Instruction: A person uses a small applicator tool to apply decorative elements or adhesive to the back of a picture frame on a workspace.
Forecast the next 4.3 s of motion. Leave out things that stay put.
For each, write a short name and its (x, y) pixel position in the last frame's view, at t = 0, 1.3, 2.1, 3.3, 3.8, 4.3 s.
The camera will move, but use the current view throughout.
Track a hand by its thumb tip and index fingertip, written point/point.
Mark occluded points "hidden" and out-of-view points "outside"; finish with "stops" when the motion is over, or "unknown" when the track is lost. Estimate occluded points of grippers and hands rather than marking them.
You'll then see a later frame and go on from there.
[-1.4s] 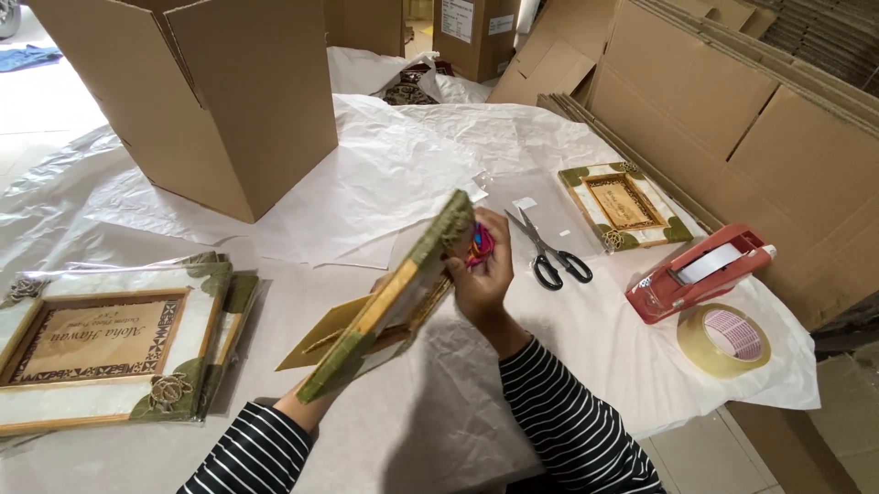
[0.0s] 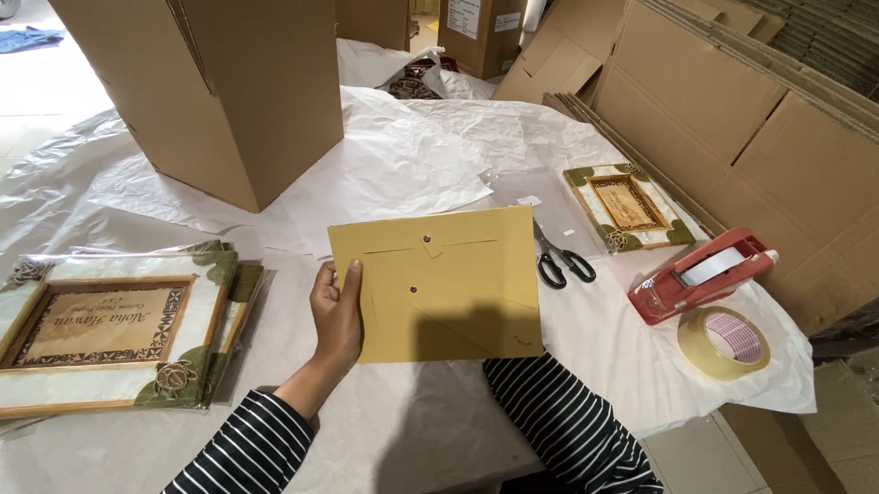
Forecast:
picture frame with yellow backing: (437, 285) (434, 286) (436, 285) (406, 274) (409, 276) (415, 271)
small multicolored cloth: hidden (382, 257) (391, 245) (397, 262) (393, 259) (435, 231)
left hand: (354, 257)/(358, 267) (339, 267)/(373, 268) (345, 282)/(373, 274) (355, 262)/(340, 263) (359, 262)/(340, 262) (368, 268)/(343, 257)
right hand: (466, 219)/(474, 210) (384, 282)/(364, 261) (386, 277)/(370, 244) (399, 283)/(383, 254) (393, 285)/(377, 257) (440, 238)/(428, 214)

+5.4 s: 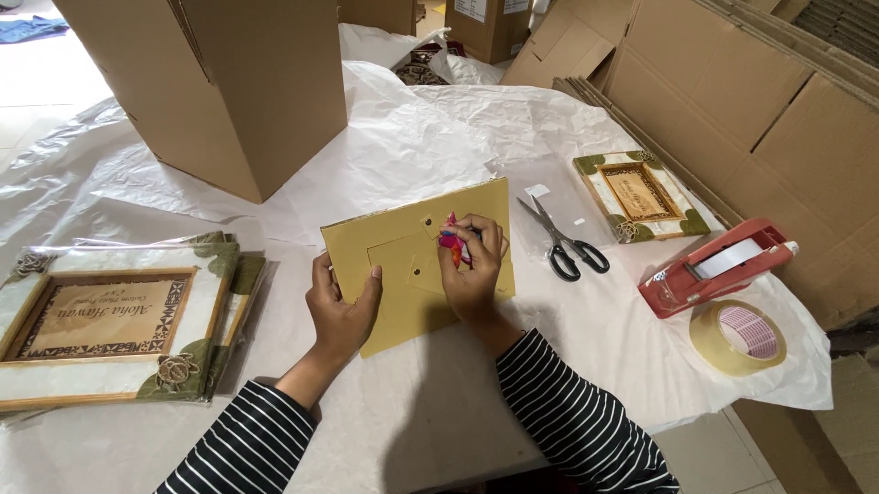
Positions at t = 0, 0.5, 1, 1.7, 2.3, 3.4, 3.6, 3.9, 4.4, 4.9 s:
small multicolored cloth: (452, 243) (452, 245) (458, 238) (476, 241) (473, 246) (448, 236) (445, 239) (448, 246) (445, 245) (458, 232)
right hand: (445, 239)/(441, 233) (439, 244)/(439, 236) (446, 235)/(447, 218) (449, 241)/(467, 193) (452, 238)/(473, 193) (452, 238)/(451, 246) (451, 241)/(447, 246) (451, 244)/(447, 252) (447, 238)/(446, 248) (458, 230)/(454, 244)

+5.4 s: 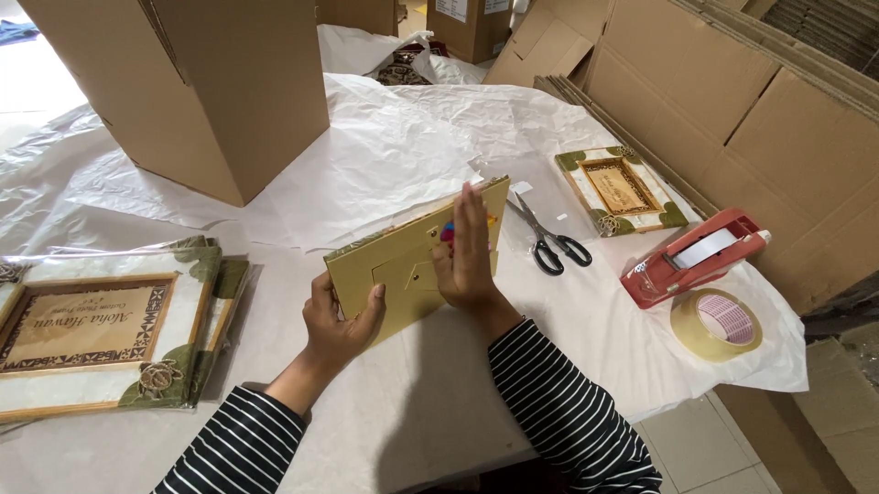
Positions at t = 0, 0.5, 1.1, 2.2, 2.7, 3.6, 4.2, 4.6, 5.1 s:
picture frame with yellow backing: (418, 266) (416, 262) (412, 259) (432, 267) (420, 261) (397, 250) stops
small multicolored cloth: (453, 233) (467, 214) (459, 220) (441, 255) (470, 220) (446, 222) (438, 220) (416, 237) (443, 226)
left hand: (384, 288)/(354, 273) (379, 282)/(352, 270) (380, 278)/(348, 266) (390, 298)/(361, 289) (388, 289)/(358, 277) (367, 266)/(337, 255) (354, 261)/(326, 250) stops
right hand: (437, 243)/(454, 198) (451, 229)/(471, 177) (436, 242)/(464, 181) (415, 284)/(435, 222) (460, 228)/(474, 183) (428, 235)/(442, 190) (406, 257)/(393, 225) (381, 288)/(378, 237) (401, 258)/(421, 203)

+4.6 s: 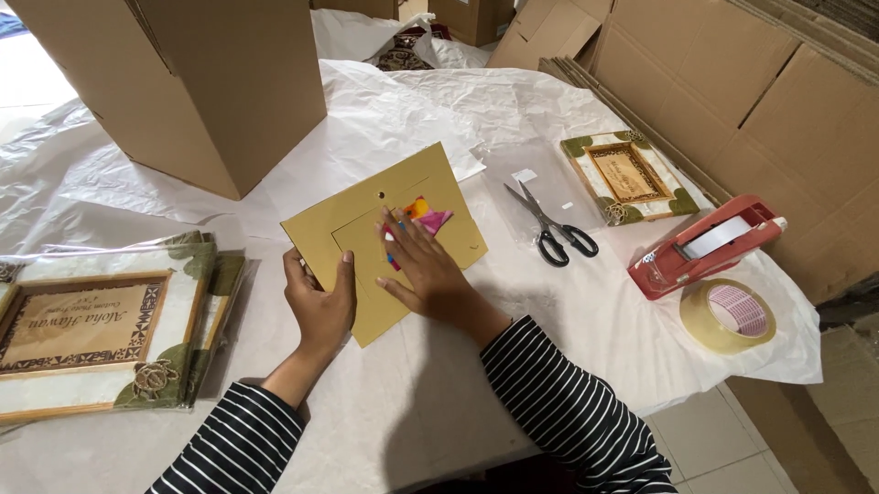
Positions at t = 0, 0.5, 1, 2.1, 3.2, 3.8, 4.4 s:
small multicolored cloth: (413, 229) (441, 218) (387, 253) (412, 230) (428, 228) (436, 227) (405, 242)
left hand: (347, 252)/(320, 245) (350, 255)/(321, 246) (348, 251)/(320, 243) (355, 255)/(324, 245) (357, 258)/(327, 248) (363, 262)/(330, 248) (365, 261)/(331, 248)
right hand: (379, 282)/(374, 230) (398, 251)/(418, 193) (359, 307)/(362, 241) (412, 245)/(406, 216) (404, 245)/(415, 214) (407, 239)/(423, 214) (386, 273)/(394, 217)

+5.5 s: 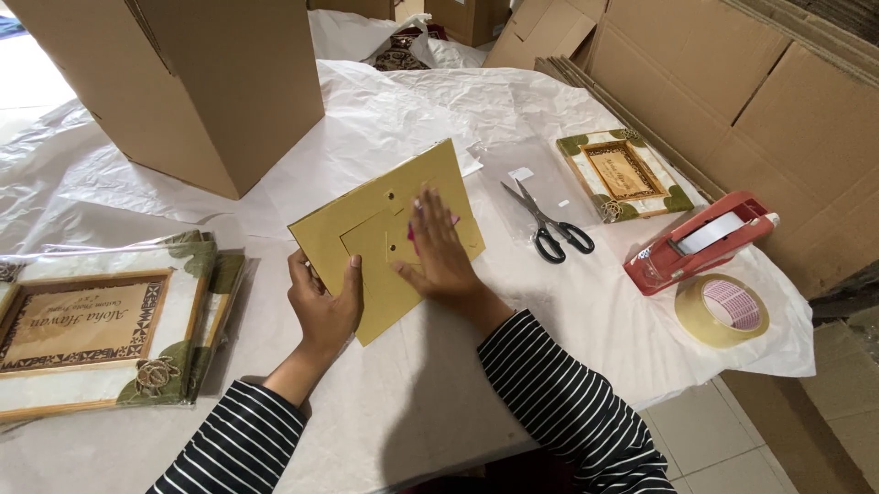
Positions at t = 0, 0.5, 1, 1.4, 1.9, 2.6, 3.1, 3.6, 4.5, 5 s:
small multicolored cloth: (423, 229) (434, 218) (387, 254) (386, 257) (388, 257) (391, 260) (389, 260) (388, 258) (375, 270) (369, 308)
right hand: (392, 263)/(410, 199) (405, 248)/(426, 193) (358, 306)/(365, 239) (362, 315)/(355, 254) (363, 316)/(359, 253) (366, 311)/(360, 258) (368, 299)/(357, 257) (370, 298)/(356, 260) (391, 286)/(371, 276) (385, 309)/(379, 311)

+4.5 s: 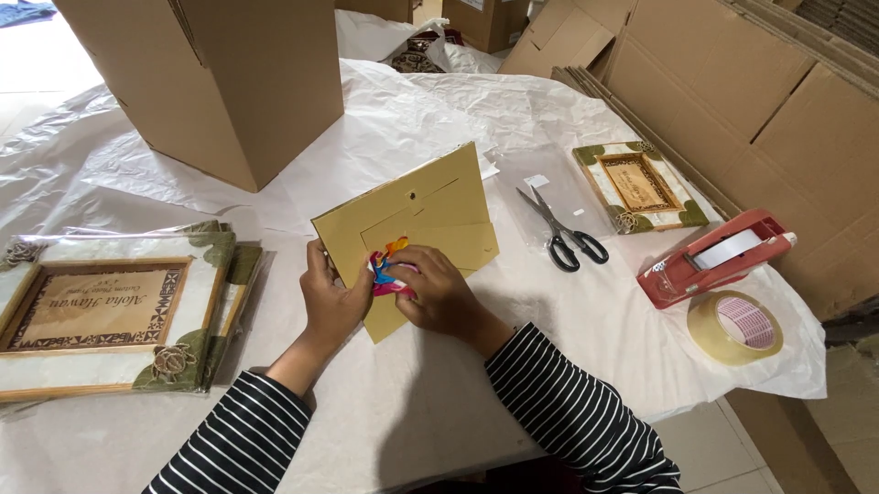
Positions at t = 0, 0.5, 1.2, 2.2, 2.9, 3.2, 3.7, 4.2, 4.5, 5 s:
small multicolored cloth: (390, 268) (382, 306) (393, 303) (424, 274) (391, 310) (373, 334) (372, 341) (387, 333) (398, 317) (403, 306)
right hand: (405, 285)/(387, 273) (398, 308)/(392, 309) (405, 309)/(404, 305) (425, 283)/(424, 274) (394, 316)/(399, 310) (384, 336)/(389, 334) (385, 345)/(379, 338) (396, 337)/(390, 327) (407, 320)/(400, 310) (411, 316)/(408, 302)

